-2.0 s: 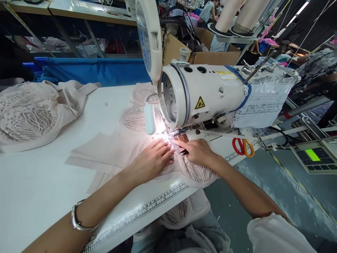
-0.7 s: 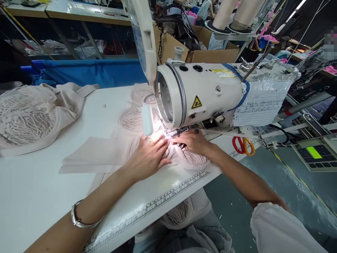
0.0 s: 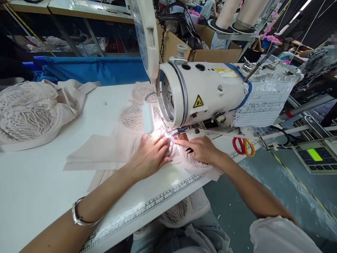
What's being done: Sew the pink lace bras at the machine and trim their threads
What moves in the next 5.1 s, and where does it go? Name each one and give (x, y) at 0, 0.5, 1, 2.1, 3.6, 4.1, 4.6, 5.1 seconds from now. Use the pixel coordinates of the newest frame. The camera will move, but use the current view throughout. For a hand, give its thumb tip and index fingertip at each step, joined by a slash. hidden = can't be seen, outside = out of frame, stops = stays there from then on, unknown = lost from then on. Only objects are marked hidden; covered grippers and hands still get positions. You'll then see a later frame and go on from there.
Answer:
pink lace bra: (176, 153) (176, 149) (176, 150) (173, 145) stops
pink lace bra: (133, 116) (133, 116) (133, 116) (124, 112) (113, 222) (138, 228) outside outside
black thread snips: (189, 150) (184, 146) (188, 149) (179, 179) hidden (193, 228) (208, 225) (206, 214)
left hand: (170, 155)/(169, 148) (169, 153)/(170, 144) (168, 151)/(170, 145) (101, 88)/(111, 97) (119, 224)/(123, 210) (153, 238)/(174, 229) outside (155, 241)/outside
right hand: (195, 149)/(176, 142) (189, 144)/(173, 139) (192, 144)/(176, 143) (175, 173)/(171, 175) (140, 186)/(146, 195) (179, 233)/(181, 245) (202, 252)/(210, 241) (200, 228)/(210, 224)

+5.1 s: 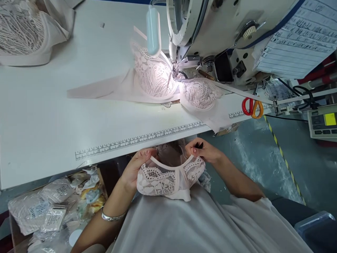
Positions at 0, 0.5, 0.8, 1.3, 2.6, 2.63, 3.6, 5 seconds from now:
pink lace bra: (171, 179) (187, 172) (189, 161) (180, 160) (180, 161) (180, 162) (187, 158) (190, 160)
black thread snips: (199, 145) (216, 165) (206, 167) (195, 168) (221, 151) (222, 152) (210, 150) (209, 148)
left hand: (153, 152)/(143, 163) (174, 161)/(171, 153) (192, 178)/(193, 167) (173, 164)/(174, 168) (156, 160)/(156, 160) (157, 161)/(157, 160) (180, 159)/(174, 167) (192, 156)/(191, 160)
right hand: (191, 150)/(199, 155) (205, 177)/(206, 178) (191, 173)/(196, 175) (195, 158)/(188, 164) (204, 158)/(209, 160) (206, 161)/(210, 162) (197, 154)/(199, 155) (192, 152)/(196, 151)

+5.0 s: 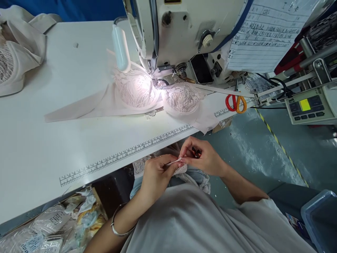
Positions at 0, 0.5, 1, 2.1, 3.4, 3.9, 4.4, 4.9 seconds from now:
pink lace bra: (179, 166) (178, 163) (178, 163) (178, 163) (178, 162) (177, 163) (169, 161) (166, 160)
black thread snips: (195, 152) (187, 153) (189, 149) (192, 147) (186, 150) (220, 149) (220, 142) (208, 141)
left hand: (182, 161)/(182, 165) (179, 158)/(182, 161) (179, 158)/(170, 155) (178, 157)/(179, 159) (181, 157)/(172, 151) (153, 171)/(156, 172) (144, 173)/(142, 171) (139, 170)/(136, 171)
right hand: (179, 158)/(184, 156) (186, 150)/(180, 156) (177, 156)/(179, 157) (177, 155)/(182, 156) (175, 153)/(179, 157) (207, 148)/(207, 151) (204, 141)/(206, 143) (193, 143)/(195, 145)

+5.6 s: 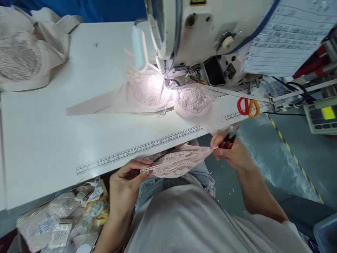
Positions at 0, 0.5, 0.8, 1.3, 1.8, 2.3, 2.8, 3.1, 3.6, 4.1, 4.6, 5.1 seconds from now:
pink lace bra: (178, 162) (185, 168) (187, 160) (188, 159) (186, 160) (188, 156) (212, 179) (202, 183) (179, 159) (176, 154) stops
black thread snips: (229, 141) (201, 161) (204, 156) (209, 149) (189, 159) (204, 145) (258, 192) (270, 185) (196, 149) (201, 103) (196, 97) (192, 91)
left hand: (151, 169)/(146, 169) (186, 169)/(186, 172) (184, 162)/(185, 170) (190, 162)/(189, 163) (190, 163)/(189, 164) (187, 160)/(186, 162) (181, 160)/(188, 143) (175, 181)/(176, 187) unknown
right hand: (212, 150)/(215, 150) (188, 168)/(193, 170) (190, 162)/(195, 165) (196, 150)/(196, 159) (187, 162)/(191, 160) (196, 151)/(193, 151) (245, 224)/(230, 190) (263, 205)/(240, 187) (199, 149)/(197, 149) (201, 100)/(195, 102) unknown

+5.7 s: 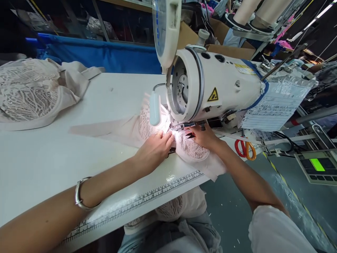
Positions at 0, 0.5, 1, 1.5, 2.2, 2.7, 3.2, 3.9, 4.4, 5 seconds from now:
pink lace bra: (174, 139) (171, 139) (170, 138) (172, 139) (170, 140) (168, 139) (165, 139) (161, 146) (159, 146) (157, 139)
black thread snips: (190, 135) (185, 141) (184, 141) (185, 134) (184, 141) (183, 142) (181, 143) (187, 147) stops
left hand: (163, 144)/(171, 140) (156, 138)/(170, 134) (156, 134)/(168, 134) (175, 149)/(173, 138) (169, 145)/(173, 136) (164, 140)/(170, 135) (155, 132)/(166, 133) (171, 143)/(174, 146) (164, 136)/(169, 140) (172, 149)/(174, 146)
right hand: (192, 134)/(182, 130) (192, 137)/(176, 133) (188, 139)/(178, 138) (185, 135)/(180, 132) (190, 138)/(175, 134) (188, 138)/(175, 135) (184, 139)/(174, 138) (185, 138)/(177, 144) (185, 138)/(173, 140) (185, 138)/(176, 142)

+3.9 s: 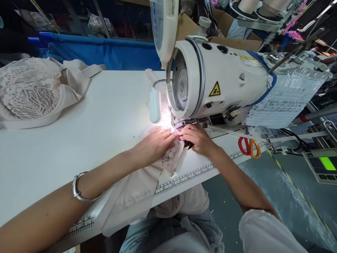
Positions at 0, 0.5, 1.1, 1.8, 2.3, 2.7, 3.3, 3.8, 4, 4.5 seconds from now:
pink lace bra: (162, 144) (160, 144) (158, 136) (155, 130) (153, 130) (152, 128) (147, 125) (141, 119) (140, 112) (141, 107)
left hand: (172, 141)/(175, 144) (165, 134)/(170, 138) (173, 147)/(175, 144) (170, 139)/(172, 141) (170, 138)/(171, 135) (170, 140)/(170, 137) (167, 141)/(177, 138) (161, 132)/(172, 133) (162, 129)/(170, 130) unknown
right hand: (187, 135)/(179, 142) (186, 135)/(174, 137) (186, 135)/(177, 139) (185, 137)/(176, 138) (188, 135)/(176, 137) (186, 136)/(177, 140) (189, 136)/(180, 140) (189, 135)/(178, 138) (190, 136)/(178, 138) (197, 144)/(181, 147)

